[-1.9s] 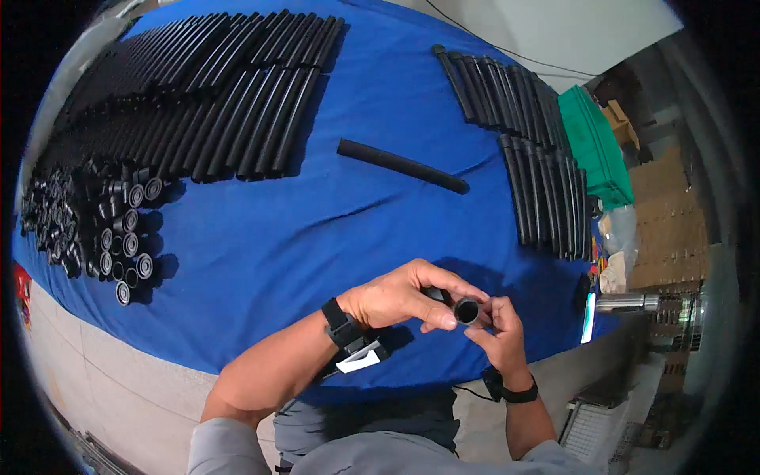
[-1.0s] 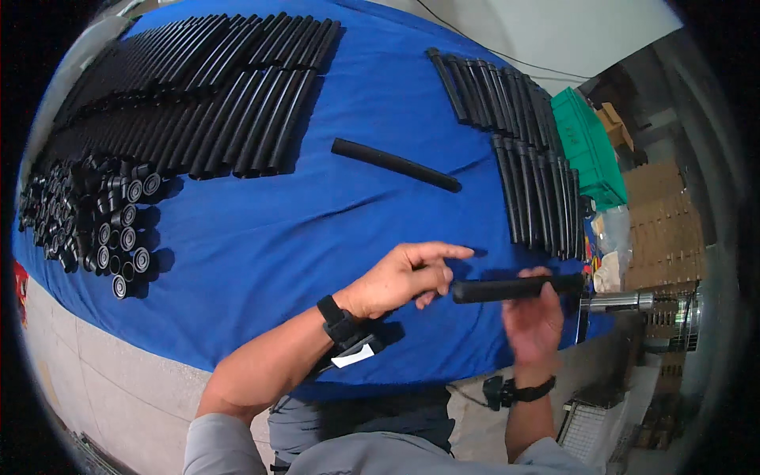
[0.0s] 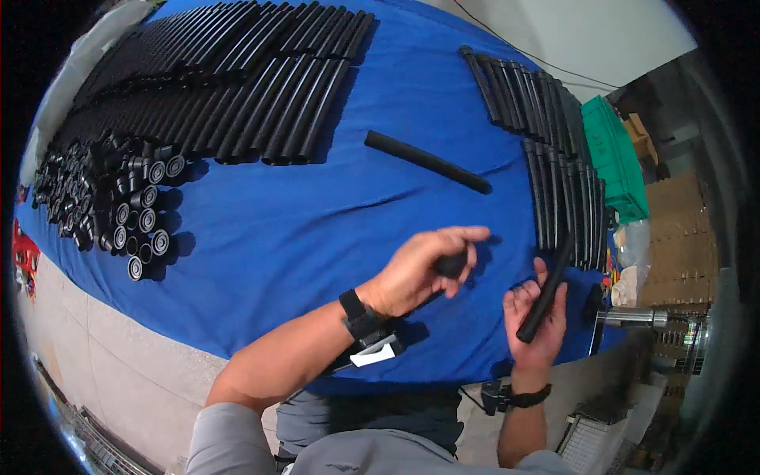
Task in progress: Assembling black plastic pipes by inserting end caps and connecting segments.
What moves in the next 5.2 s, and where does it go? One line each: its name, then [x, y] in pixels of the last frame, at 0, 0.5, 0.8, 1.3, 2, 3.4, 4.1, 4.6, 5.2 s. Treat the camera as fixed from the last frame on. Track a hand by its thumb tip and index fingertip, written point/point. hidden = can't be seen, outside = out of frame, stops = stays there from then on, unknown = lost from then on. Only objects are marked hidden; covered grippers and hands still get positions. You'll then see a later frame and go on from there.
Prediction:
black plastic pipe: [546, 291] [469, 301] [493, 307] [461, 295] [456, 294] [413, 273] [409, 273] [425, 280] [448, 298]
black end cap: [450, 264] [432, 242] [440, 249] [428, 234] hidden [386, 214] [380, 214] [395, 218] [406, 218]
left hand: [461, 246]/[483, 235] [427, 199]/[443, 225] [429, 199]/[452, 236] [419, 195]/[447, 228] [440, 214]/[435, 247] [370, 174]/[401, 205] [365, 173]/[393, 205] [398, 181]/[410, 210] [433, 204]/[422, 230]
right hand: [557, 285]/[533, 265] [475, 342]/[467, 316] [477, 350]/[483, 316] [469, 337]/[479, 302] [472, 340]/[480, 303] [429, 333]/[442, 293] [421, 332]/[437, 290] [437, 336]/[444, 298] [460, 336]/[444, 324]

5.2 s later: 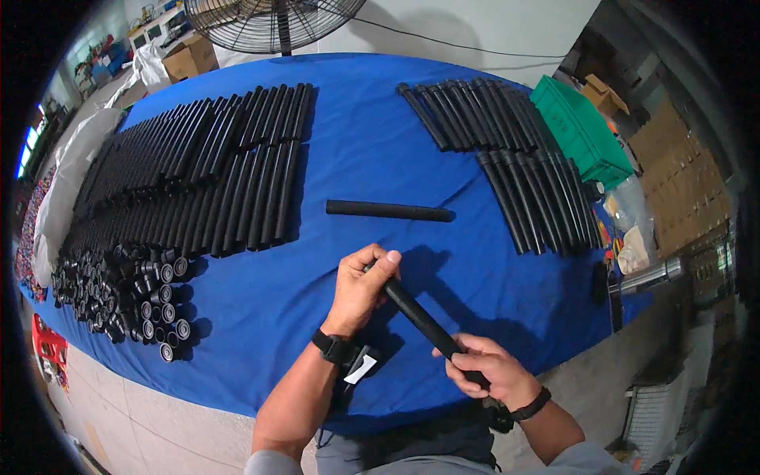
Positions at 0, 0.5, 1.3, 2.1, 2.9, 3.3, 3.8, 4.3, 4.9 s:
black plastic pipe: [430, 328] [435, 323] [442, 310] [436, 308] [423, 308] [454, 112] [456, 114] [463, 117] [453, 120]
black end cap: [372, 268] [378, 261] [389, 250] hidden [369, 256] [433, 80] [437, 89] [442, 88] [433, 90]
black plastic pipe: [389, 210] [389, 210] [389, 210] [389, 210] [389, 210] [389, 210] [389, 210] [389, 210] [414, 264]
left hand: [391, 250]/[390, 275] [402, 247]/[401, 273] [404, 242]/[404, 256] [397, 240]/[400, 254] [384, 250]/[386, 242] [390, 250]/[399, 238] [411, 260]/[415, 252] [423, 259]/[426, 253] [252, 309]/[245, 292]
right hand: [451, 359]/[437, 351] [457, 357]/[441, 346] [482, 336]/[458, 342] [470, 337]/[452, 338] [449, 347]/[464, 330] [459, 137]/[476, 136] [459, 129]/[472, 122] [455, 126]/[468, 115] [444, 278]/[444, 263]

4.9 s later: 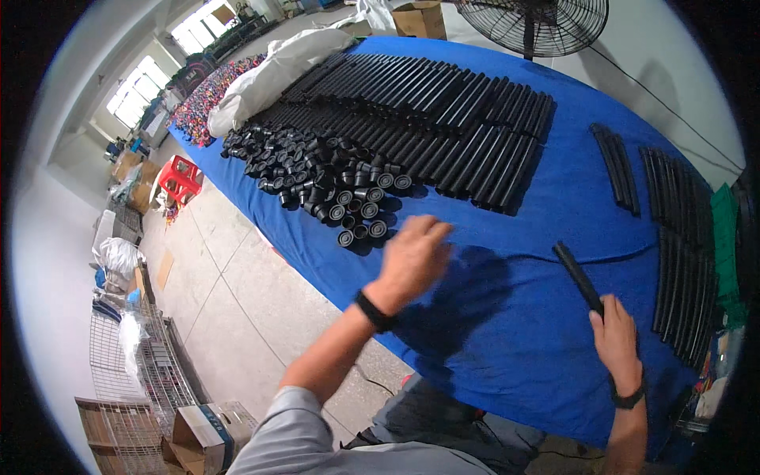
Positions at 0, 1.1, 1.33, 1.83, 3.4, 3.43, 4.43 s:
black plastic pipe: [585, 285] [591, 338] [571, 326] [572, 329] [557, 324] [557, 326] [566, 317]
black end cap: hidden [565, 275] [564, 269] hidden [543, 265] [544, 266] hidden
left hand: [448, 248]/[452, 231] [569, 244]/[578, 265] [564, 241]/[573, 262] [579, 254]/[572, 278] [549, 231]/[557, 247] [549, 229]/[559, 244] [569, 240]/[575, 242]
right hand: [596, 311]/[602, 299] [591, 374]/[581, 364] [575, 369]/[564, 361] [579, 372]/[570, 358] [558, 360]/[533, 369] [557, 360]/[532, 371] [563, 372]/[569, 360]

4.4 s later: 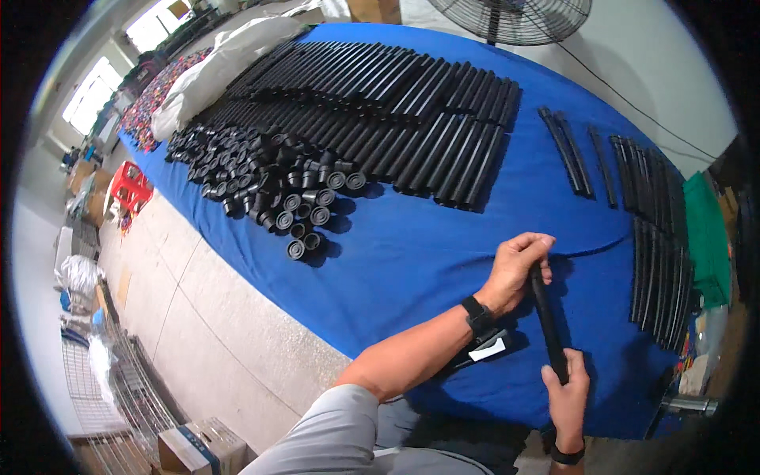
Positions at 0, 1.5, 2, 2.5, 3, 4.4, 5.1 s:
black plastic pipe: [547, 321] [549, 328] [562, 324] [547, 331] [554, 335] [618, 268] [632, 266]
black end cap: hidden [528, 263] [540, 254] [536, 266] [532, 265] [622, 220] [631, 221]
left hand: [547, 238]/[552, 240] [538, 237]/[541, 229] [526, 217]/[556, 242] [547, 245]/[544, 262] [539, 240]/[539, 252] [554, 250]/[559, 244] [562, 267]/[565, 265]
right hand: [544, 372]/[550, 359] [551, 363]/[568, 347] [582, 366]/[554, 365] [548, 374]/[539, 363] [562, 369]/[541, 364] [605, 299]/[618, 299] [626, 268]/[638, 261]

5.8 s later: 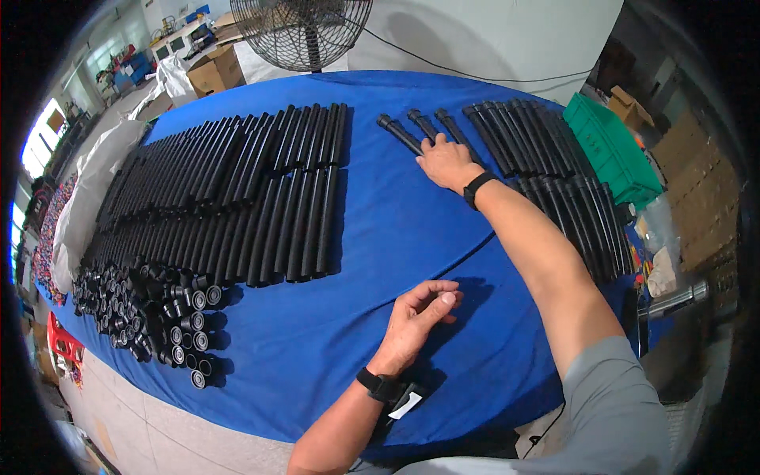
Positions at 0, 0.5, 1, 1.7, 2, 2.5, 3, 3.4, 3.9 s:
black pipe with end cap: [410, 142] [453, 135] [458, 132] [461, 144] stops
black pipe with end cap: [431, 133] [463, 132] [466, 126] [470, 142] stops
black pipe with end cap: [460, 139] [472, 132] [478, 129] [481, 143] stops
left hand: [450, 294]/[456, 287] [451, 300]/[457, 294] [454, 299]/[460, 292] [449, 288]/[456, 285] [443, 285]/[449, 280] [434, 286]/[437, 283] [430, 288]/[435, 287] [362, 262]/[353, 245] [329, 257]/[323, 229]
right hand: [422, 159]/[430, 144] [460, 154]/[456, 132] [468, 151]/[464, 130] [477, 201]/[468, 196] [503, 246]/[475, 247] [482, 271]/[463, 247] [474, 269]/[460, 253] [477, 277]/[482, 273] [476, 278]/[481, 282]

